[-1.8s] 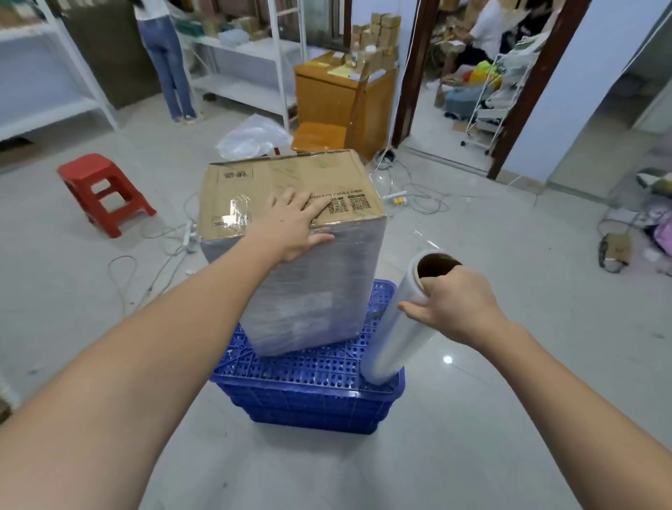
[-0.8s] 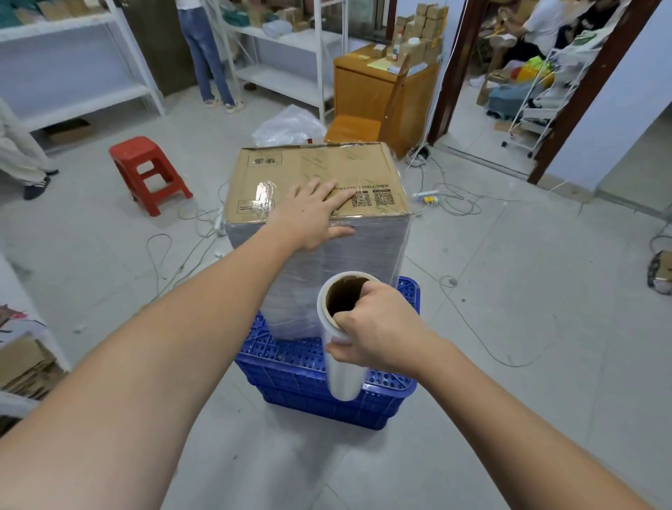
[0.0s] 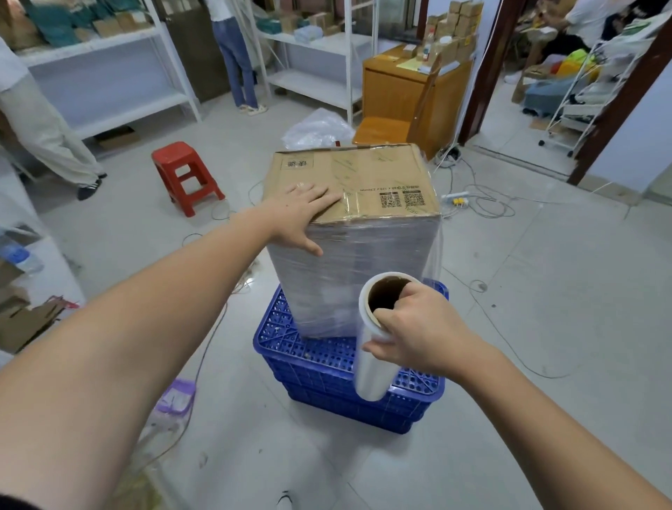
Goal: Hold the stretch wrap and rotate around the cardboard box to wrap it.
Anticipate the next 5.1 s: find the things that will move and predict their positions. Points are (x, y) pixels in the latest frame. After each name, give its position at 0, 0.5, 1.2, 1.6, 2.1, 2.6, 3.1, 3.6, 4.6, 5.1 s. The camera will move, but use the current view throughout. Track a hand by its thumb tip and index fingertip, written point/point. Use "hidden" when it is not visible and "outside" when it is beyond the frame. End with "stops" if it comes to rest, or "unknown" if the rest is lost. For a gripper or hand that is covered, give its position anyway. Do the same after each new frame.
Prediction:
roll of clear stretch wrap: (380, 336) (347, 330) (309, 335) (273, 334) (269, 336) (255, 320) (256, 327) (218, 302) (215, 289) (207, 278)
left hand: (325, 253)/(339, 189) (327, 243)/(343, 190) (339, 244)/(352, 195) (337, 246)/(350, 197) (336, 246)/(348, 198) (294, 248)/(332, 212) (273, 267)/(327, 220) (275, 268)/(324, 221) (272, 265)/(320, 219) (266, 253)/(320, 218)
right hand: (366, 342)/(398, 332) (331, 346)/(371, 328) (315, 324)/(338, 339) (280, 343)/(295, 343) (263, 341)/(273, 344) (264, 316)/(263, 320) (269, 317)/(267, 332) (212, 304)/(225, 307) (235, 270)/(227, 282) (223, 260)/(209, 284)

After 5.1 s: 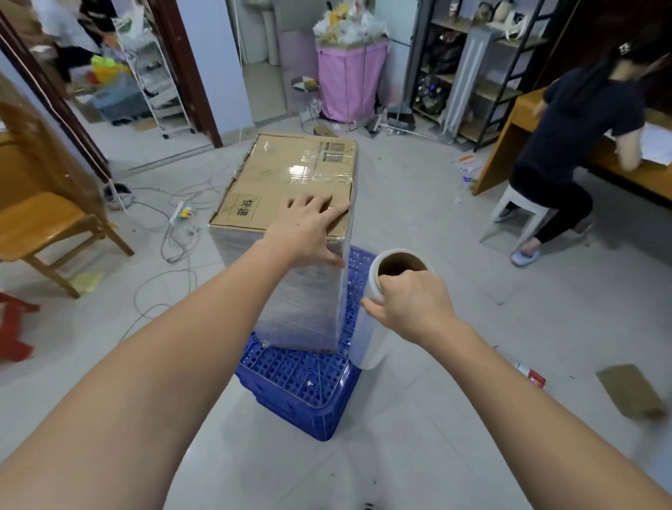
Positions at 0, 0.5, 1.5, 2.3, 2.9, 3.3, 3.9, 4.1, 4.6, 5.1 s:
roll of clear stretch wrap: (380, 310) (335, 341) (309, 332) (239, 338) (225, 336) (212, 329) (207, 316) (180, 312) (167, 301) (155, 303)
left hand: (348, 264)/(347, 197) (350, 265)/(348, 200) (291, 256)/(308, 195) (303, 246)/(312, 198) (302, 244)/(310, 196) (298, 247)/(313, 199) (263, 242)/(298, 216) (266, 242)/(299, 216) (263, 242)/(296, 215) (260, 242)/(294, 217)
right hand: (359, 293)/(396, 300) (331, 355)/(357, 343) (313, 289)/(334, 311) (233, 351)/(249, 353) (207, 348)/(230, 336) (206, 305)/(224, 319) (221, 297)/(217, 316) (197, 302)/(183, 313) (161, 292)/(178, 305) (153, 283)/(166, 308)

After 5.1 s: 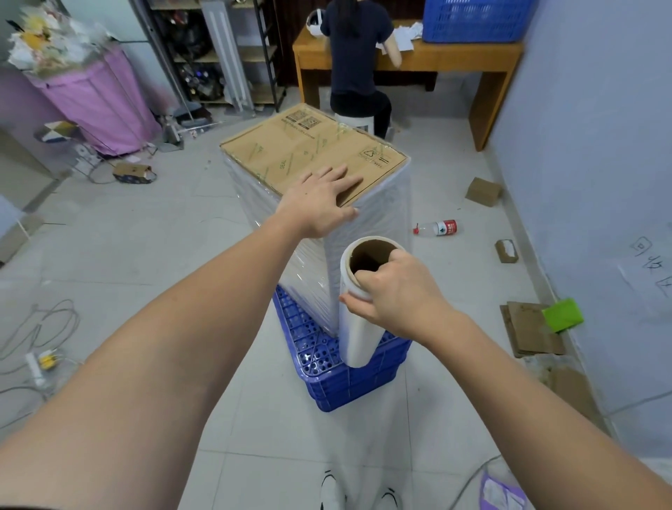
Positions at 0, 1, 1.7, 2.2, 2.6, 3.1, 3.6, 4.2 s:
roll of clear stretch wrap: (363, 303) (325, 296) (272, 302) (281, 310) (273, 304) (252, 290) (195, 265) (190, 265)
left hand: (359, 207)/(359, 172) (322, 239)/(349, 184) (325, 238)/(350, 184) (326, 237)/(350, 184) (319, 239)/(348, 185) (298, 223)/(334, 186) (296, 223)/(330, 185) (294, 220)/(330, 182)
right hand: (343, 292)/(376, 297) (322, 257)/(356, 280) (259, 299)/(289, 301) (270, 285)/(301, 296) (288, 277)/(297, 294) (260, 268)/(273, 298) (198, 275)/(191, 278) (197, 254)/(202, 252)

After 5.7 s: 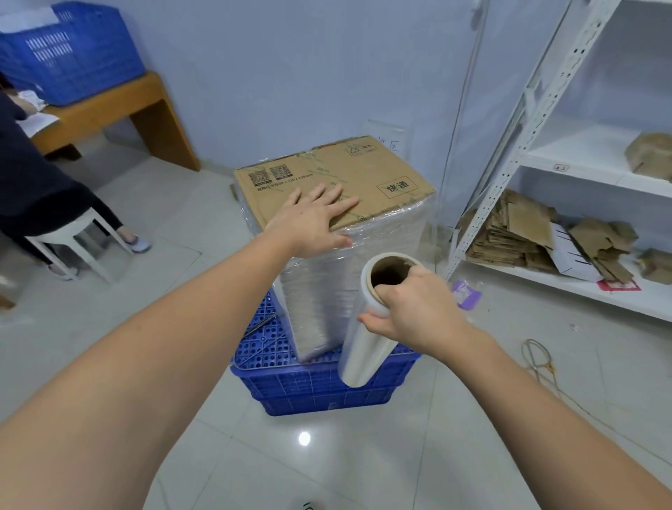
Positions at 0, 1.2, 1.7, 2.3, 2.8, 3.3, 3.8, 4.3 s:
roll of clear stretch wrap: (374, 321) (350, 333) (340, 332) (293, 338) (286, 332) (266, 326) (258, 319) (221, 315)
left hand: (353, 237)/(357, 193) (351, 240)/(355, 201) (323, 245)/(343, 208) (322, 241)/(340, 207) (322, 240)/(340, 206) (316, 241)/(331, 221) (270, 258)/(313, 218) (275, 257)/(313, 220)
right hand: (366, 324)/(400, 312) (330, 293)/(365, 317) (332, 302)/(372, 322) (295, 341)/(318, 344) (273, 337)/(304, 330) (243, 291)/(290, 314) (253, 283)/(287, 307) (218, 327)/(219, 323)

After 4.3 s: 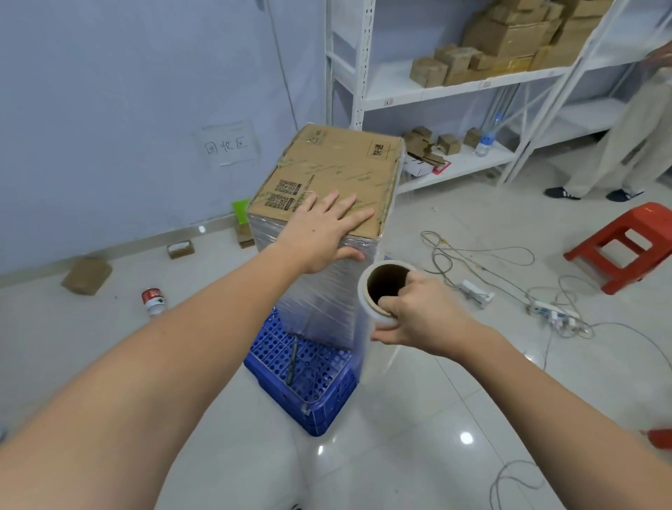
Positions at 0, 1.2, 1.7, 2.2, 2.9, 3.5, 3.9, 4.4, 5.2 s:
roll of clear stretch wrap: (380, 321) (365, 314) (352, 316) (295, 324) (282, 324) (248, 317) (239, 309) (228, 306) (185, 293)
left hand: (365, 252)/(369, 204) (363, 256)/(362, 195) (341, 248)/(364, 201) (340, 245)/(362, 200) (343, 246)/(364, 201) (331, 239)/(355, 201) (289, 237)/(326, 197) (297, 232)/(329, 196) (296, 233)/(328, 196)
right hand: (377, 336)/(400, 320) (345, 291)/(368, 297) (343, 313)/(364, 319) (295, 328)/(319, 333) (251, 327)/(293, 329) (234, 287)/(268, 319) (244, 278)/(253, 297) (244, 292)/(237, 305) (162, 278)/(195, 295)

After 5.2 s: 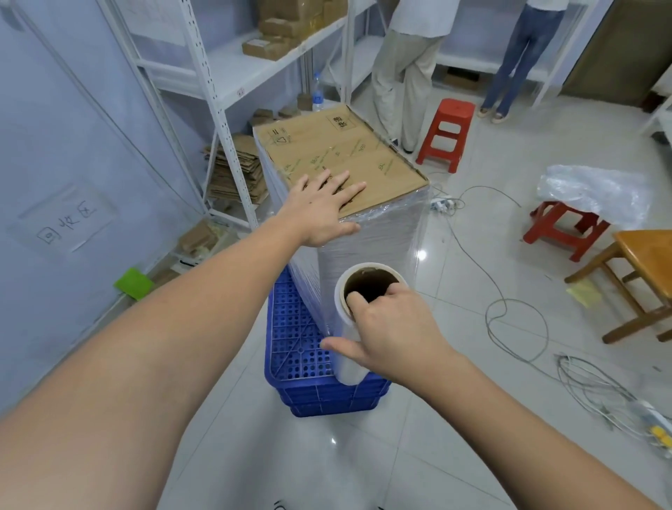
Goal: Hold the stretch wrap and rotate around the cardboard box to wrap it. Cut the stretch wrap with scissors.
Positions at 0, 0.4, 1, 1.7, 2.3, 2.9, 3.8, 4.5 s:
roll of clear stretch wrap: (360, 326) (337, 321) (303, 316) (266, 307) (248, 300) (215, 278) (204, 276) (198, 309)
left hand: (361, 223)/(362, 177) (356, 234)/(361, 183) (338, 238)/(363, 188) (338, 236)/(363, 186) (329, 254)/(363, 189) (316, 245)/(361, 191) (302, 221)/(329, 197) (219, 233)/(234, 229)
right hand: (323, 334)/(369, 321) (321, 299)/(348, 313) (303, 318)/(321, 324) (234, 318)/(271, 311) (242, 275)/(262, 292) (213, 274)/(212, 287) (196, 269)/(212, 279) (170, 274)/(181, 263)

